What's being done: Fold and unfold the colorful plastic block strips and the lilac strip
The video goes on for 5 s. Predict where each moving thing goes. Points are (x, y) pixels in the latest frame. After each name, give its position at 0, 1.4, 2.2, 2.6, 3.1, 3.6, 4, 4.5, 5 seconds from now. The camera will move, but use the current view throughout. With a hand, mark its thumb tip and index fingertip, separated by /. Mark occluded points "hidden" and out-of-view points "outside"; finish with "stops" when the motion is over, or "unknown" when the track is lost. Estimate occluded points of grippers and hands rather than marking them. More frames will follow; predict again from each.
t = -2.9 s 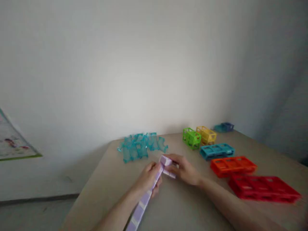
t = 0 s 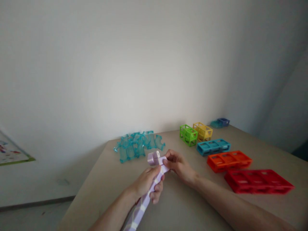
left hand: (162, 164)/(164, 179) (159, 161)/(159, 163) (157, 159)/(158, 169) (158, 164)/(165, 171) (169, 178)/(168, 167) (168, 174)/(165, 173) (161, 162)/(162, 171) (162, 163)/(161, 173) (166, 173)/(161, 180)
right hand: (163, 161)/(167, 163) (160, 166)/(157, 156) (166, 165)/(158, 156) (164, 166)/(166, 145) (161, 163)/(159, 154) (161, 162)/(161, 159) (165, 166)/(163, 157) (167, 165)/(165, 159) (168, 158)/(167, 160)

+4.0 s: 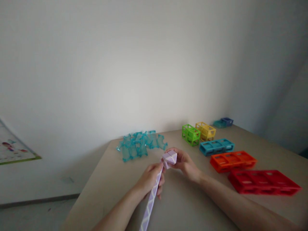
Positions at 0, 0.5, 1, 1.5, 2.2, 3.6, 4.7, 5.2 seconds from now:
lilac snake puzzle strip: (154, 191) (154, 191) (154, 194) (156, 195) (163, 198) (148, 192) (154, 195) (153, 191)
left hand: (164, 161)/(165, 170) (165, 162)/(163, 172) (169, 172)/(164, 179) (171, 172)/(169, 180) (179, 189)/(180, 189) (159, 157)/(163, 171) (168, 169)/(167, 185) (162, 160)/(163, 168)
right hand: (168, 165)/(166, 156) (169, 164)/(168, 158) (170, 158)/(170, 160) (164, 158)/(166, 157) (167, 166)/(172, 173) (167, 153)/(167, 164) (167, 155)/(177, 167) (165, 155)/(164, 162)

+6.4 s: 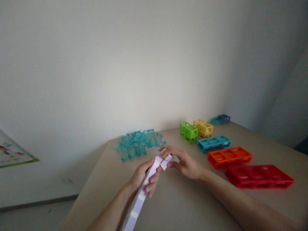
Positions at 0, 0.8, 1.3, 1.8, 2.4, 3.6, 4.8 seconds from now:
lilac snake puzzle strip: (143, 191) (163, 190) (152, 192) (147, 190) (146, 191) (152, 190) (152, 190)
left hand: (155, 158)/(160, 172) (168, 167)/(169, 173) (165, 166)/(172, 174) (156, 155)/(160, 175) (159, 160)/(157, 179) (163, 163)/(165, 177) (159, 158)/(160, 165)
right hand: (167, 164)/(164, 161) (167, 152)/(162, 153) (168, 153)/(161, 154) (165, 155)/(160, 152) (167, 159)/(163, 147) (164, 154)/(163, 162) (164, 155)/(159, 158)

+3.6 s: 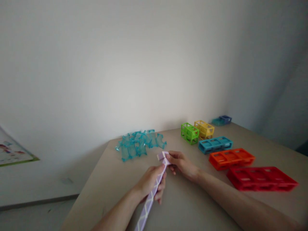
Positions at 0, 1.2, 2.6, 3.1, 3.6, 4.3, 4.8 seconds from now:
lilac snake puzzle strip: (154, 191) (153, 190) (158, 192) (157, 192) (160, 191) (157, 192) (160, 191)
left hand: (164, 163)/(166, 178) (160, 158)/(162, 166) (162, 160)/(162, 169) (165, 163)/(167, 176) (163, 159)/(167, 169) (162, 161)/(165, 173) (166, 161)/(168, 173)
right hand: (166, 154)/(164, 162) (166, 156)/(160, 158) (163, 160)/(163, 161) (162, 162)/(160, 164) (166, 154)/(168, 162) (162, 164)/(162, 163) (166, 161)/(164, 154)

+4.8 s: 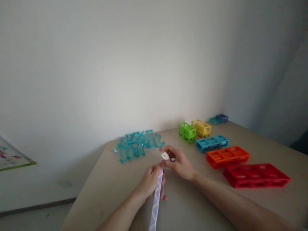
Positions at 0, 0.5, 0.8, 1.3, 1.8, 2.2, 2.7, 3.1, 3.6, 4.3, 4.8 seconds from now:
lilac snake puzzle strip: (157, 191) (154, 191) (153, 190) (154, 190) (154, 189) (163, 191) (161, 192) (159, 192) (150, 192) (157, 193) (149, 191)
left hand: (163, 161)/(165, 173) (158, 159)/(162, 171) (157, 158)/(159, 169) (157, 159)/(163, 172) (158, 160)/(165, 173) (163, 164)/(165, 172) (161, 161)/(164, 172) (160, 161)/(166, 175) (158, 163)/(165, 177) (164, 168)/(168, 183) (158, 160)/(163, 173)
right hand: (163, 161)/(161, 155) (165, 151)/(166, 151) (163, 153)/(166, 157) (163, 161)/(163, 157) (166, 158)/(161, 148) (164, 153)/(163, 159) (161, 160)/(159, 163) (162, 163)/(160, 163) (166, 163)/(160, 166) (163, 153)/(161, 159) (168, 148)/(168, 146)

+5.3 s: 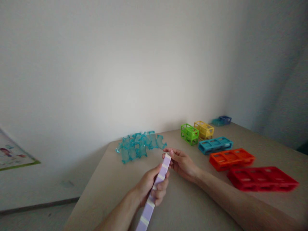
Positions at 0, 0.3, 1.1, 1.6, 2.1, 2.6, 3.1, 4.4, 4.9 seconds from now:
lilac snake puzzle strip: (154, 191) (153, 189) (166, 172) (140, 156) (136, 146) (146, 132) (145, 132) stops
red plastic block strip: (262, 178) (262, 178) (262, 178) (262, 178) (262, 178) (262, 178) (262, 178) (251, 187) (160, 170)
orange plastic block strip: (231, 159) (231, 159) (231, 159) (231, 159) (231, 159) (231, 159) (231, 159) (216, 166) (154, 164)
left hand: (162, 162)/(169, 176) (155, 156)/(162, 165) (153, 157)/(152, 155) (117, 144)/(116, 147) (119, 146)/(121, 146) (136, 150)/(138, 146) (142, 150)/(143, 150) (149, 155)/(150, 157) (154, 162)/(157, 156)
right hand: (169, 151)/(165, 151) (167, 152)/(161, 155) (165, 165)/(161, 175) (167, 166)/(162, 166) (176, 143)/(176, 146) (168, 128)/(166, 132) (167, 128)/(166, 128) (212, 181)/(211, 165) (152, 185)/(152, 160)

